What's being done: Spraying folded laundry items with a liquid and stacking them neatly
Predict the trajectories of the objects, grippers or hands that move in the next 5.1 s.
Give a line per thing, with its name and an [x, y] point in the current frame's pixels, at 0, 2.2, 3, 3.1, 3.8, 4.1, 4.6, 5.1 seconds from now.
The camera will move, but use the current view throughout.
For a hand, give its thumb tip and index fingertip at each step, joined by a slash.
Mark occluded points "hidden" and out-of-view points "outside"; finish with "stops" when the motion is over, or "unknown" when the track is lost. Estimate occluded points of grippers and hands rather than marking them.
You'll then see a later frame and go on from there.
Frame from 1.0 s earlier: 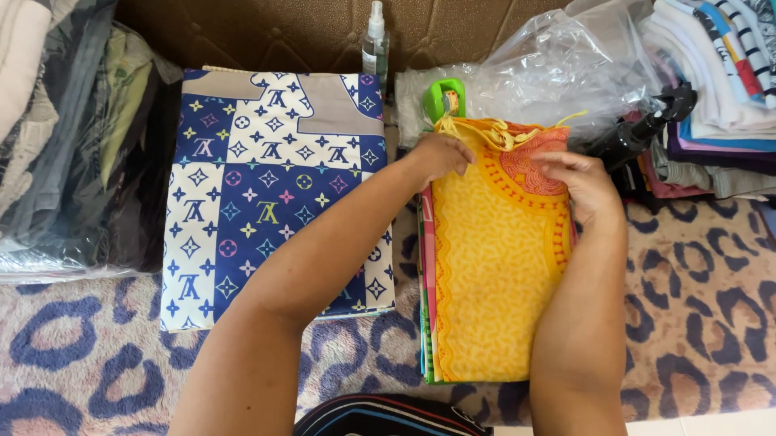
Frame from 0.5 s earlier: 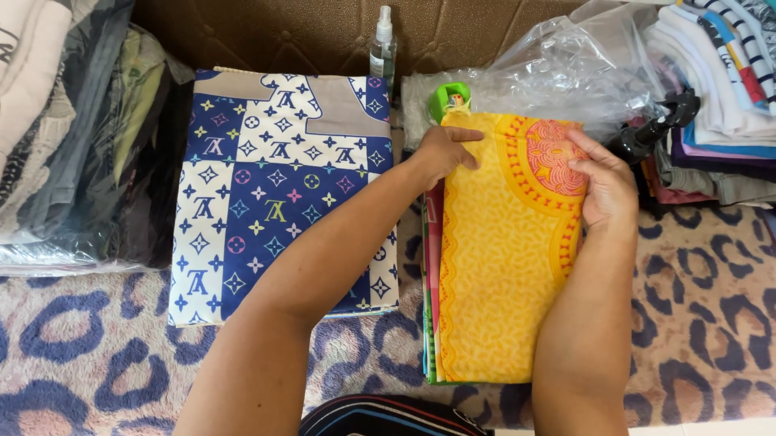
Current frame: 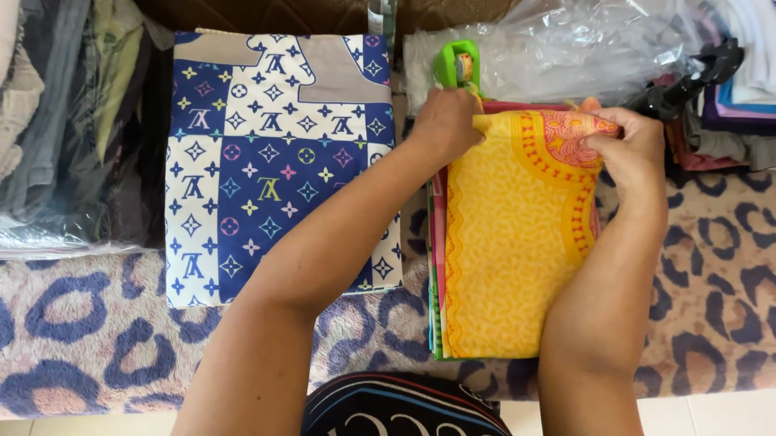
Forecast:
yellow patterned folded cloth: [515, 233] [330, 141] [313, 164] [310, 161] [314, 157] [311, 156] [271, 163] [270, 180]
right hand: [587, 143]/[588, 115] outside [348, 55]/[345, 37] [351, 63]/[348, 38] [331, 37]/[327, 29] [330, 48]/[330, 39] [333, 136]/[329, 90] [310, 14]/outside

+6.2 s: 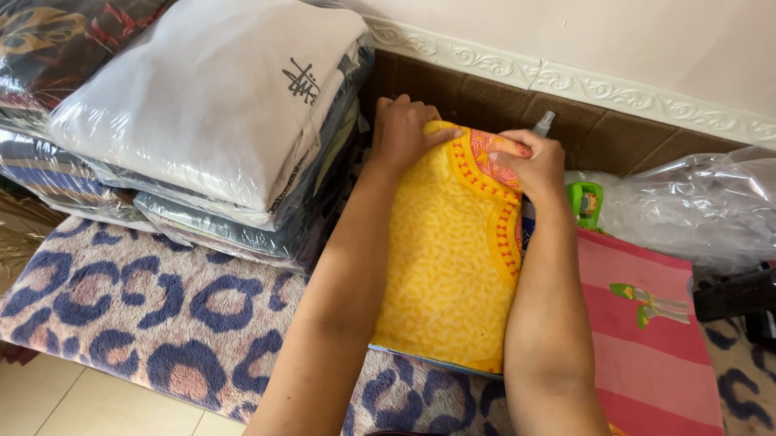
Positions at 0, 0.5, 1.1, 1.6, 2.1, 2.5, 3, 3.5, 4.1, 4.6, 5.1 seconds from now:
small clear spray bottle: [541, 127] [541, 127] [541, 127] [541, 127] [541, 127] [541, 127] [541, 127] [541, 127] [535, 138] [569, 167] [532, 337]
left hand: [457, 135]/[435, 122] [425, 112]/[407, 103] [462, 119]/[454, 101] [433, 145]/[418, 124] [417, 175]/[394, 139] [451, 254]/[432, 203] [462, 144]/[444, 117] [443, 150]/[422, 125] [362, 154]/[380, 146] stops
right hand: [493, 155]/[502, 136] [504, 149]/[511, 136] [497, 135]/[508, 112] [483, 157]/[494, 148] [462, 182]/[484, 153] [468, 254]/[485, 214] [461, 159]/[477, 139] [502, 156]/[534, 143] [520, 148]/[554, 136] [571, 161]/[622, 108] [495, 305]/[502, 266]

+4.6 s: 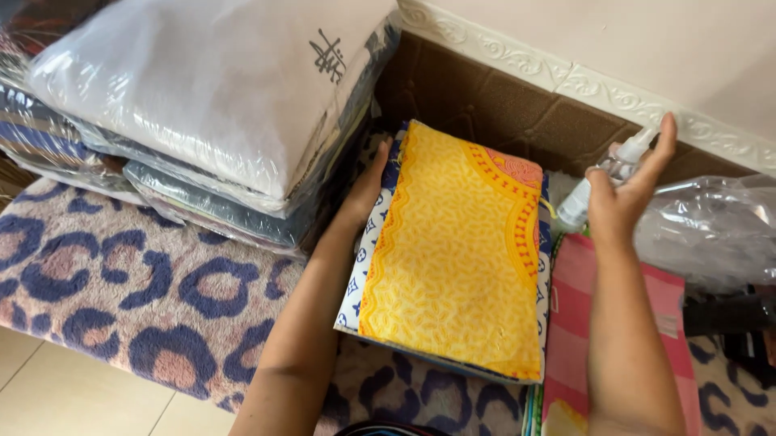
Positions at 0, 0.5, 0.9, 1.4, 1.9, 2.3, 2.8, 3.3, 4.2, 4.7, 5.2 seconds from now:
pink striped folded cloth: [576, 333] [576, 333] [576, 333] [576, 333] [576, 333] [576, 333] [700, 399] [689, 385] [684, 382] [690, 391] outside
small clear spray bottle: [600, 179] [560, 353] [563, 305] [578, 147] [558, 145] stops
left hand: [384, 141]/[397, 138] [386, 139]/[396, 132] [387, 139]/[397, 133] [395, 141]/[407, 130] [418, 153]/[406, 130] [540, 291]/[542, 221] [591, 231]/[586, 230] [587, 237]/[594, 231] [608, 284]/[600, 276] [575, 327]/[583, 308] [623, 173]/[630, 164]
right hand: [599, 172]/[664, 124] [516, 315]/[529, 276] [521, 266]/[533, 227] [569, 130]/[611, 102] [554, 146]/[587, 133] [674, 308]/[683, 304] [681, 294]/[693, 293] [676, 306]/[682, 299] [684, 311]/[689, 306] [701, 345]/[685, 336] outside

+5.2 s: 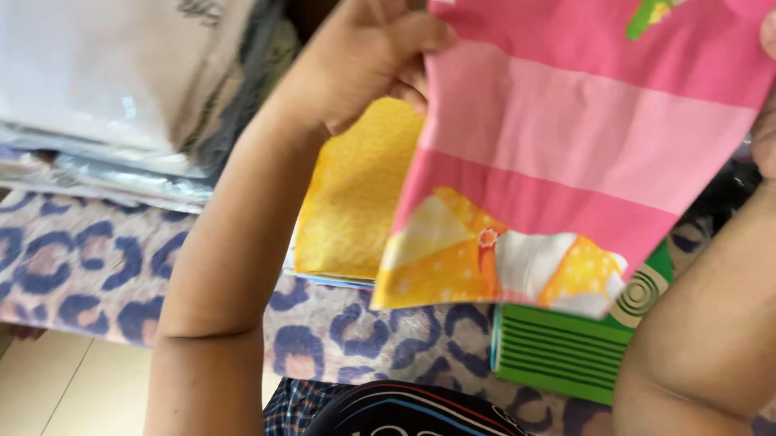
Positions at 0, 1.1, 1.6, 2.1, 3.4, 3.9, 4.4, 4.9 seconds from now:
pink striped folded cloth: [570, 133] [393, 165] stops
green folded cloth with circles: [576, 339] [576, 339] [576, 339] [576, 339] [576, 339] [576, 339] [576, 339] [602, 264]
small clear spray bottle: [496, 58] [496, 58] [496, 58] [498, 51] [469, 245] [488, 86] [500, 55] [499, 57]
left hand: [451, 40]/[463, 30] [334, 118]/[338, 77] [363, 113]/[320, 51] [342, 75]/[315, 53] [292, 83]/[316, 69] [301, 81]/[315, 68] [355, 129]/[326, 80] [521, 187]/[519, 157]
right hand: [753, 49]/[753, 26] [477, 111]/[488, 71] [397, 125]/[418, 85] [487, 57]/[524, 22] [434, 217]/[432, 170] [482, 64]/[513, 4] [506, 65]/[535, 32] [642, 201]/[657, 196]

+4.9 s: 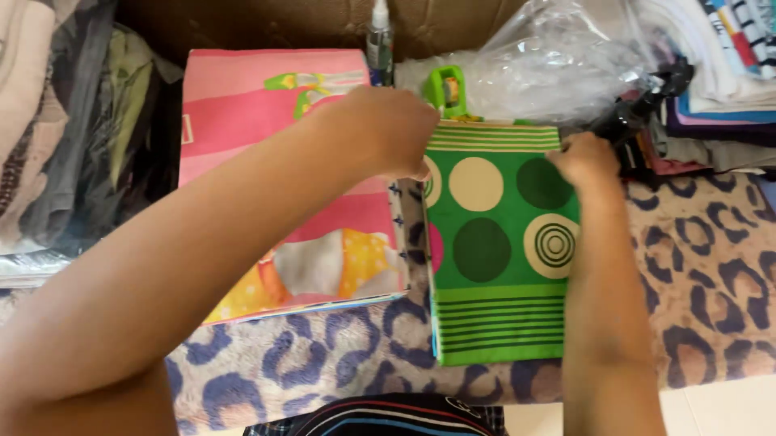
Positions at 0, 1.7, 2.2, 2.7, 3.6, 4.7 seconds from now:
green folded cloth with circles: [503, 240] [519, 235] [450, 150] [278, 195] [282, 174] [282, 182]
left hand: [416, 178]/[409, 145] [451, 213]/[433, 214] [390, 33]/[384, 49] [192, 158]/[195, 135] [189, 143]/[168, 77] [276, 116]/[244, 75]
right hand: [549, 156]/[562, 148] [565, 202]/[557, 195] unknown

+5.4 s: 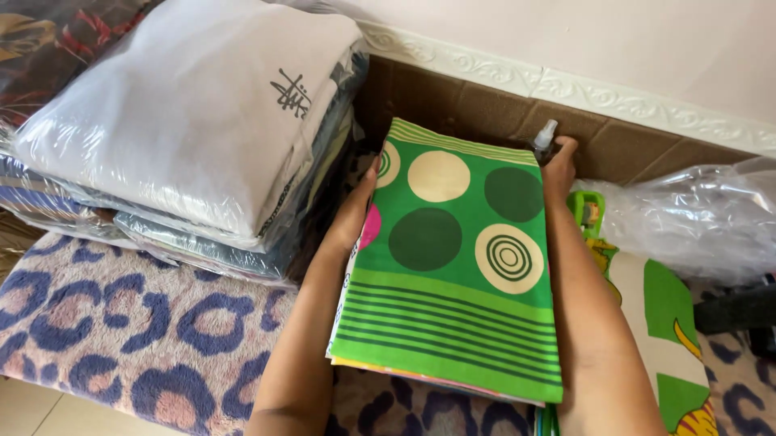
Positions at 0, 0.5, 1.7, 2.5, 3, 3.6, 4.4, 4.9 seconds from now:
green and white dinosaur cloth: [649, 339] [649, 339] [649, 339] [649, 339] [659, 382] [724, 402] [705, 403] outside
small clear spray bottle: [542, 145] [603, 199] [562, 254] [550, 151] [543, 162] stops
left hand: [370, 169]/[386, 156] [370, 169]/[389, 152] [367, 166]/[386, 160] [389, 174]/[384, 158] [611, 299]/[592, 262] [572, 254]/[576, 229] [591, 320]/[574, 305] [703, 277]/[727, 243]
right hand: [527, 150]/[560, 140] [619, 166]/[676, 127] [525, 221]/[530, 182] [550, 164]/[582, 143] [675, 309]/[705, 316] [680, 313]/[701, 312] [695, 347]/[691, 344] outside

